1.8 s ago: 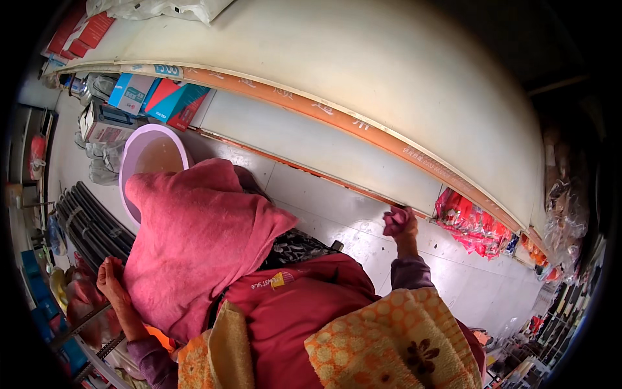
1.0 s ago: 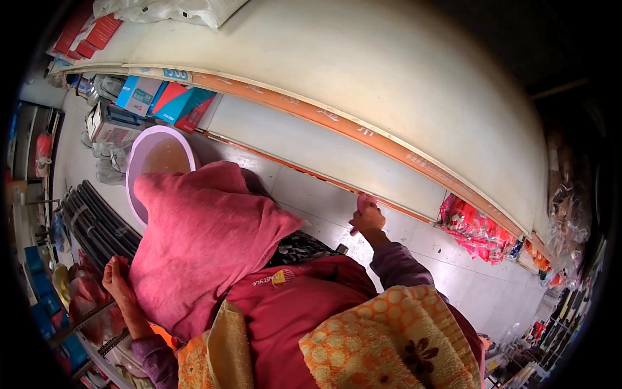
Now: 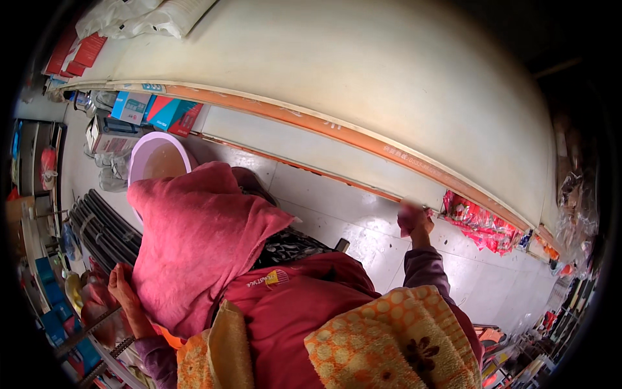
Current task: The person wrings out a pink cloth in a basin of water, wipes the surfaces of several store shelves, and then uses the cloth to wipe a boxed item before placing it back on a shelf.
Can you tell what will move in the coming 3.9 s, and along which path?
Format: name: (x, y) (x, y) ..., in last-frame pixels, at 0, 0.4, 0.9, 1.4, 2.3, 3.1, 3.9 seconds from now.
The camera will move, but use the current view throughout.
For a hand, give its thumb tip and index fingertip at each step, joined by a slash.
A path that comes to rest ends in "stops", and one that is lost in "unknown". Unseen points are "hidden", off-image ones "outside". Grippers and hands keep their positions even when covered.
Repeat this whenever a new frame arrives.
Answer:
small pink cloth: (410, 218) (366, 206) (286, 185) (233, 154) (234, 146) (319, 176) (221, 144)
left hand: (118, 264)/(123, 267) (119, 265)/(125, 268) (122, 276)/(128, 276) (125, 286)/(131, 286) (109, 232)/(116, 228) (111, 228)/(119, 224) (109, 226)/(116, 223)
right hand: (423, 209)/(421, 210) (376, 194)/(375, 196) (290, 170)/(292, 172) (238, 161)/(237, 149) (240, 156)/(235, 147) (321, 203)/(329, 179) (230, 155)/(224, 140)

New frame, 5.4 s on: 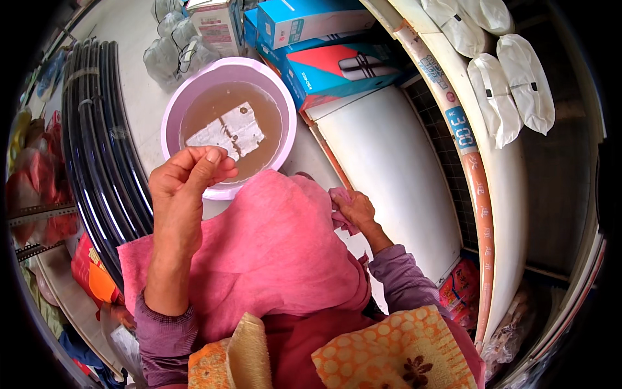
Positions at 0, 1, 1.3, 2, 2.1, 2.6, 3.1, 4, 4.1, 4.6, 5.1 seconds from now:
small pink cloth: (341, 208) (334, 198) (337, 201) (373, 182) (372, 181) (363, 186) stops
right hand: (336, 201)/(343, 196) (331, 188)/(344, 171) (333, 188)/(342, 169) (370, 189)/(379, 172) (367, 194)/(377, 176) (348, 123)/(364, 119) (311, 85)/(322, 97) (332, 75)/(368, 88) (328, 66)/(366, 86) (316, 63)/(371, 85) (302, 95)/(306, 55)

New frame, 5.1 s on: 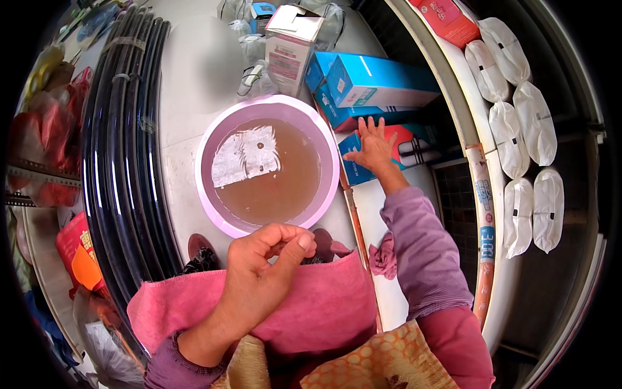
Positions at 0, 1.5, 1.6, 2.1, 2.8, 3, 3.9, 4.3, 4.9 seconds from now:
teal and red vacuum bottle box: (389, 152) (399, 188) (398, 187) (404, 199) (407, 230) (409, 234) hidden outside (239, 295)
left hand: (305, 238)/(312, 243) (312, 231)/(316, 235) (310, 232)/(314, 235) (311, 226)/(316, 229) (323, 221)/(325, 224) (325, 216)/(326, 213) (91, 354)/(152, 366) outside/(127, 378) (111, 386)/(105, 357)
right hand: (349, 158)/(363, 119) (391, 176)/(430, 188) (390, 175)/(429, 188) (406, 202)/(422, 193) (412, 243)/(433, 221) (413, 250)/(437, 220) outside outside (404, 257)/(419, 239)

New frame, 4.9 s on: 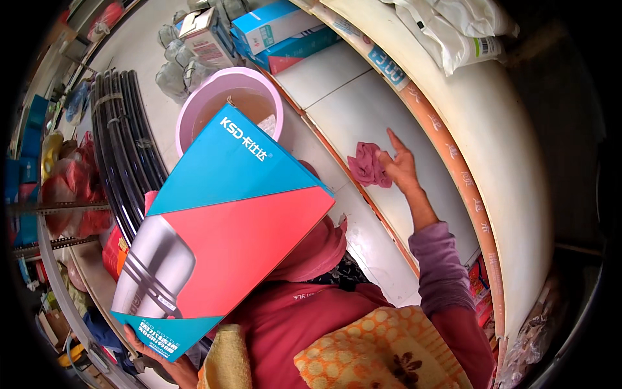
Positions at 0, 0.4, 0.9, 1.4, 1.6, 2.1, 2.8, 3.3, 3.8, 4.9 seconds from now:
small pink cloth: (369, 164) (370, 167) (386, 170) (177, 258) (165, 304) (166, 266) (151, 303) (148, 287) (182, 205) (296, 122)
teal and red vacuum bottle box: (222, 233) (224, 226) (223, 223) (200, 242) (197, 231) (196, 250) (179, 272) (195, 250) (199, 242) (148, 226)
left hand: (121, 328)/(126, 312) (138, 320)/(113, 313) (128, 315)/(134, 298) (134, 308)/(141, 284) (135, 316)/(131, 290) (126, 309)/(136, 282) (162, 372)/(135, 306) (159, 360)/(138, 303) (156, 329)/(135, 297) (155, 309)/(133, 281)
right hand: (376, 156)/(387, 132) (359, 181)/(363, 156) (408, 164)/(397, 148) (183, 308)/(154, 283) (173, 362)/(143, 348) (166, 305)/(137, 283) (170, 341)/(132, 326) (162, 341)/(130, 326) (181, 239)/(156, 203) (305, 130)/(293, 57)

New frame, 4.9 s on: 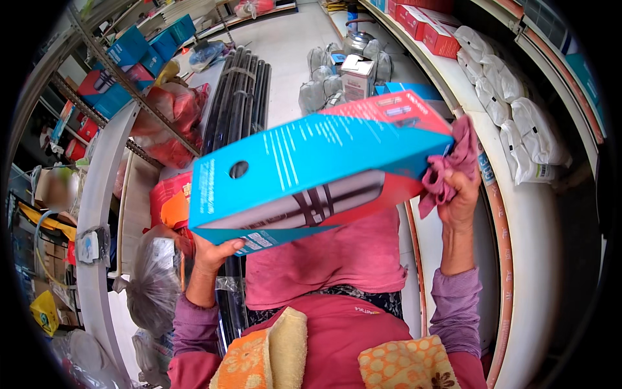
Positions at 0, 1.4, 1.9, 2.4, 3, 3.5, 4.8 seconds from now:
small pink cloth: (450, 167) (267, 195) (374, 161) (450, 147) (436, 179) (417, 190) (429, 164)
teal and red vacuum bottle box: (321, 173) (330, 188) (325, 189) (309, 188) (335, 201) (322, 207) (303, 207)
left hand: (238, 241)/(228, 209) (252, 263)/(213, 199) (244, 256)/(224, 208) (227, 261)/(213, 223) (188, 214)/(194, 197) (180, 211)/(184, 196) (205, 208)/(206, 191)
right hand: (449, 174)/(454, 137) (251, 241)/(237, 195) (358, 195)/(359, 158) (458, 144)/(451, 131) (440, 196)/(434, 163) (421, 201)/(415, 186) (396, 192)/(414, 153)

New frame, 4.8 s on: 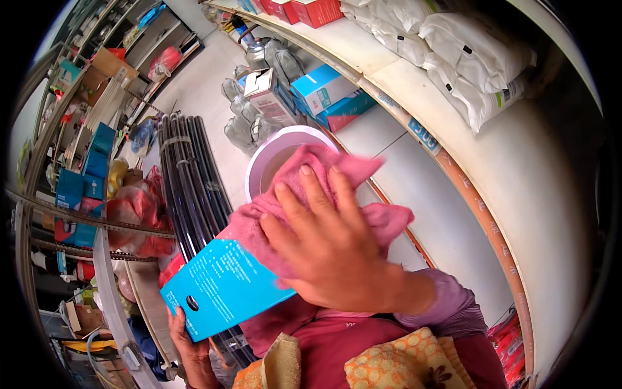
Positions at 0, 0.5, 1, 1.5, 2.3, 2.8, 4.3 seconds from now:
small pink cloth: (316, 204) (273, 204) (343, 223) (344, 208) (390, 242) (407, 254) (238, 271)
teal and red vacuum bottle box: (258, 263) (256, 261) (247, 267) (247, 268) (257, 261) (254, 281) (235, 295)
left hand: (176, 307)/(175, 289) (180, 308)/(176, 290) (179, 312)/(178, 292) (169, 315)/(184, 298) (207, 353)/(198, 300) (187, 334)/(183, 293) (234, 347)/(173, 301)
right hand: (286, 259)/(283, 209) (269, 259)/(251, 216) (356, 235)/(355, 183) (349, 220)/(336, 174) (381, 244)/(382, 200) (395, 256)/(400, 210) (257, 300)/(215, 262)

